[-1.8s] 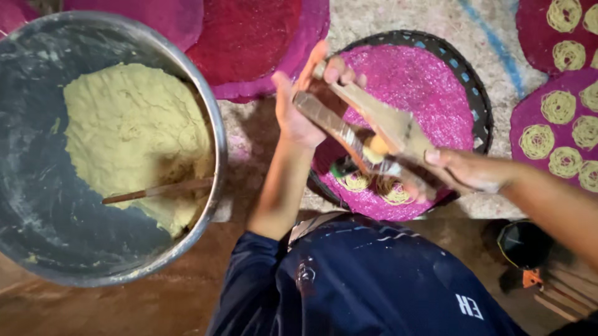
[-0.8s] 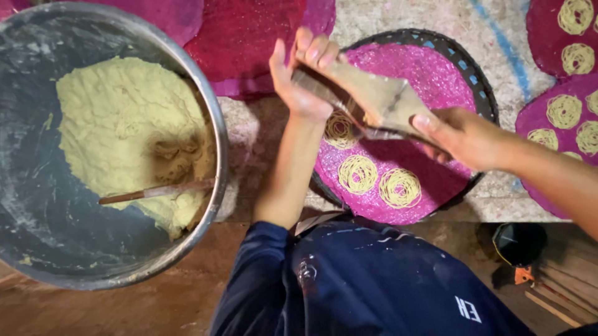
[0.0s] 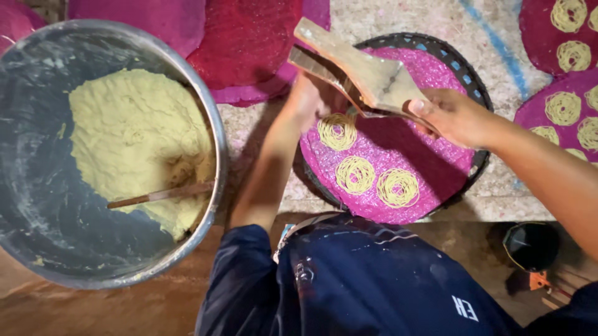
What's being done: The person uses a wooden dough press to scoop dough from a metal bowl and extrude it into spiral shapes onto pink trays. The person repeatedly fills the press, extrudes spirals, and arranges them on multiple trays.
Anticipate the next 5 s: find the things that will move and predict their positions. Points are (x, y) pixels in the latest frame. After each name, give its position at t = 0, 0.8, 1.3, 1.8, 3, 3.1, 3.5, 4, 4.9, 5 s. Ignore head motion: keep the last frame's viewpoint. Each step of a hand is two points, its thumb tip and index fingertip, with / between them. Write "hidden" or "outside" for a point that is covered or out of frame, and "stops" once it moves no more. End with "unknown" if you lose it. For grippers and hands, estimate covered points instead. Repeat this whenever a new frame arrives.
wooden dough press: (372, 84) (385, 88) (379, 69) (386, 52) (410, 19) (415, 16) (407, 93) outside outside outside
flat wooden spatula: (161, 195) (161, 195) (161, 195) (161, 195) (161, 195) (161, 195) (161, 195) (161, 195) (161, 195) (119, 187)
left hand: (313, 55)/(338, 61) (282, 12)/(321, 21) (290, 9)/(313, 27) outside/(320, 5) (329, 98)/(334, 84) (328, 100)/(334, 85) (361, 144)/(379, 103) outside outside outside
right hand: (410, 103)/(415, 122) (426, 100)/(418, 134) (412, 79)/(424, 111) (421, 61)/(437, 98) (444, 51)/(433, 83) (453, 53)/(436, 85) (454, 162)/(453, 136) outside/(377, 327) (47, 224)/(20, 208) (101, 212)/(90, 198)

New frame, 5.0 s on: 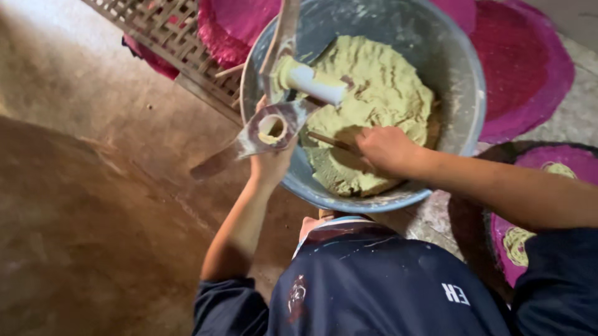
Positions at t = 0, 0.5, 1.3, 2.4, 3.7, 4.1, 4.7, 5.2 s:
wooden dough press: (278, 107) (271, 109) (312, 128) (317, 129) (270, 56) (473, 164) (572, 297) outside
flat wooden spatula: (348, 147) (342, 137) (415, 121) (433, 121) (366, 154) (360, 158) (351, 165) (351, 165)
pink tray with black basket base: (547, 219) (547, 219) (547, 219) (547, 219) (547, 219) (547, 219) (547, 219) (530, 235)
left hand: (298, 128)/(275, 97) (294, 124)/(269, 97) (330, 140)/(320, 95) (335, 143)/(324, 103) (290, 87)/(271, 56) (407, 212)/(428, 191) (555, 327)/(576, 308) (491, 253)/(468, 201)
right hand: (364, 153)/(366, 140) (331, 147)/(332, 142) (425, 131)/(421, 131) (407, 138)/(399, 132) (372, 164)/(353, 141) (566, 153)/(542, 79) outside outside

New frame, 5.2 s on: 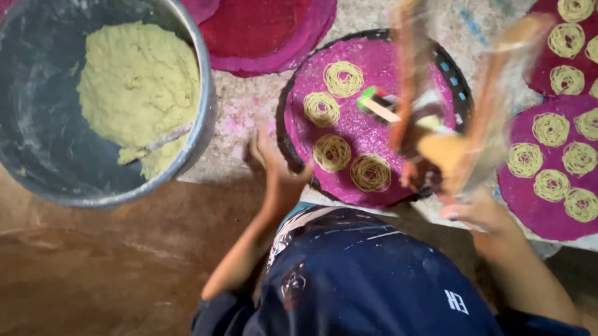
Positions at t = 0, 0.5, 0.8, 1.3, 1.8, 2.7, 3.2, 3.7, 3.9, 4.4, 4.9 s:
wooden dough press: (444, 135) (509, 132) (506, 127) (382, 129) (482, 113) (388, 112) (367, 98) (368, 90) (364, 76) (375, 74) (390, 77)
pink tray with black basket base: (374, 119) (367, 111) (368, 97) (377, 79) (386, 93) stops
left hand: (318, 163)/(274, 125) (295, 142)/(273, 112) (295, 113)/(288, 78) (365, 68)/(353, 29) (335, 124)/(326, 106) (316, 49)/(345, 17) (296, 42)/(312, 41) (297, 29)/(312, 27) (295, 17)/(311, 16) (305, 19)/(332, 20) (326, 123)/(331, 100)
right hand: (444, 207)/(425, 152) (477, 198)/(458, 146) (470, 193)/(454, 147) (432, 149)/(391, 165) (509, 166)/(446, 152) (439, 130)/(407, 166) (404, 120)/(401, 157) (409, 110)/(410, 146) (400, 105)/(406, 144) (411, 101)/(408, 130) (422, 104)/(415, 128)

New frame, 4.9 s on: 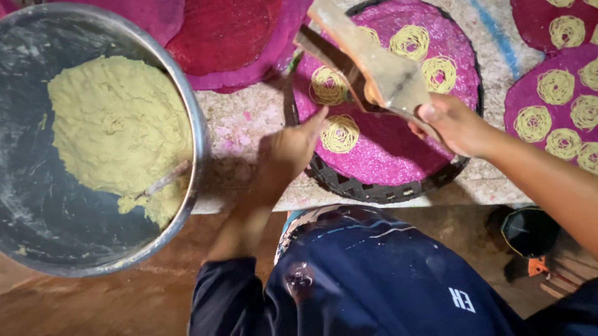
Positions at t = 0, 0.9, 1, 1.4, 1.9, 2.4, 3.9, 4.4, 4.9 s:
wooden dough press: (381, 77) (396, 56) (390, 52) (401, 40) (404, 32) (411, 37) (399, 93) (404, 82) (417, 77)
left hand: (318, 135)/(319, 109) outside/(325, 5) outside/(321, 0) outside outside (356, 82)/(363, 71) (324, 29)/(344, 47) (332, 30)/(368, 39) (357, 132)/(360, 112)
right hand: (423, 107)/(416, 127) (427, 74)/(435, 109) (423, 72)/(431, 104) (434, 63)/(446, 99) (441, 52)/(447, 88) (442, 66)/(445, 92) (435, 104)/(436, 133) (442, 101)/(442, 98) (451, 103)/(443, 100)

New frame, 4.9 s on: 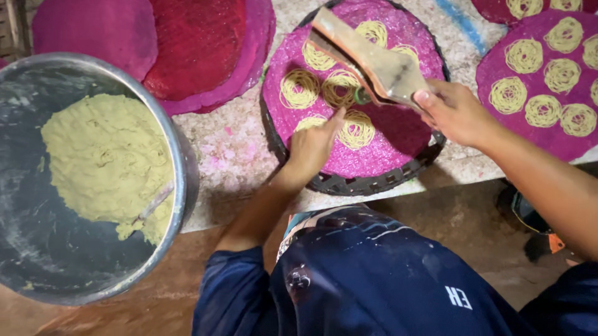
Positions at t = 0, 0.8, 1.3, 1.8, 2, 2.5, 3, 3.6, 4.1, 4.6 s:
wooden dough press: (383, 75) (336, 317) (154, 260) outside outside outside outside outside outside outside
flat wooden spatula: (154, 203) (154, 203) (154, 203) (143, 166) (153, 164) (26, 163) (127, 142) (55, 128) (79, 123) (99, 133)
left hand: (338, 135)/(338, 115) (332, 316)/(334, 270) (119, 315)/(162, 292) outside (9, 309)/(13, 287) outside/(1, 298) outside outside (23, 235)/outside (16, 237)/outside
right hand: (418, 95)/(413, 92) (399, 309)/(400, 276) (192, 167)/(180, 187) (132, 190)/(124, 177) (149, 181)/(144, 174) (27, 197)/outside (106, 182)/(68, 170) (29, 189)/outside (76, 165)/outside (38, 195)/(10, 198)

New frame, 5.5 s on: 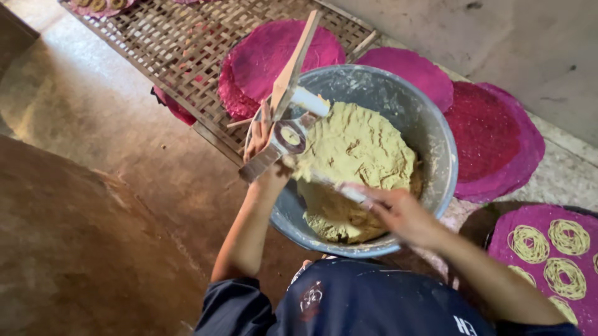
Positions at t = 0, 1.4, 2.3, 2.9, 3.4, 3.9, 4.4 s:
wooden dough press: (288, 121) (462, 261) outside outside outside (597, 285) outside
flat wooden spatula: (353, 193) (303, 197) stops
pink tray with black basket base: (551, 271) (551, 271) (542, 280) (567, 282) stops
left hand: (292, 144)/(279, 120) (453, 286)/(462, 258) (466, 303)/(451, 260) (546, 212)/(560, 208) (547, 212)/(558, 221) (543, 200)/(555, 212) (547, 198)/(563, 211)
right hand: (365, 194)/(353, 174) (508, 298)/(530, 284) outside outside outside outside outside

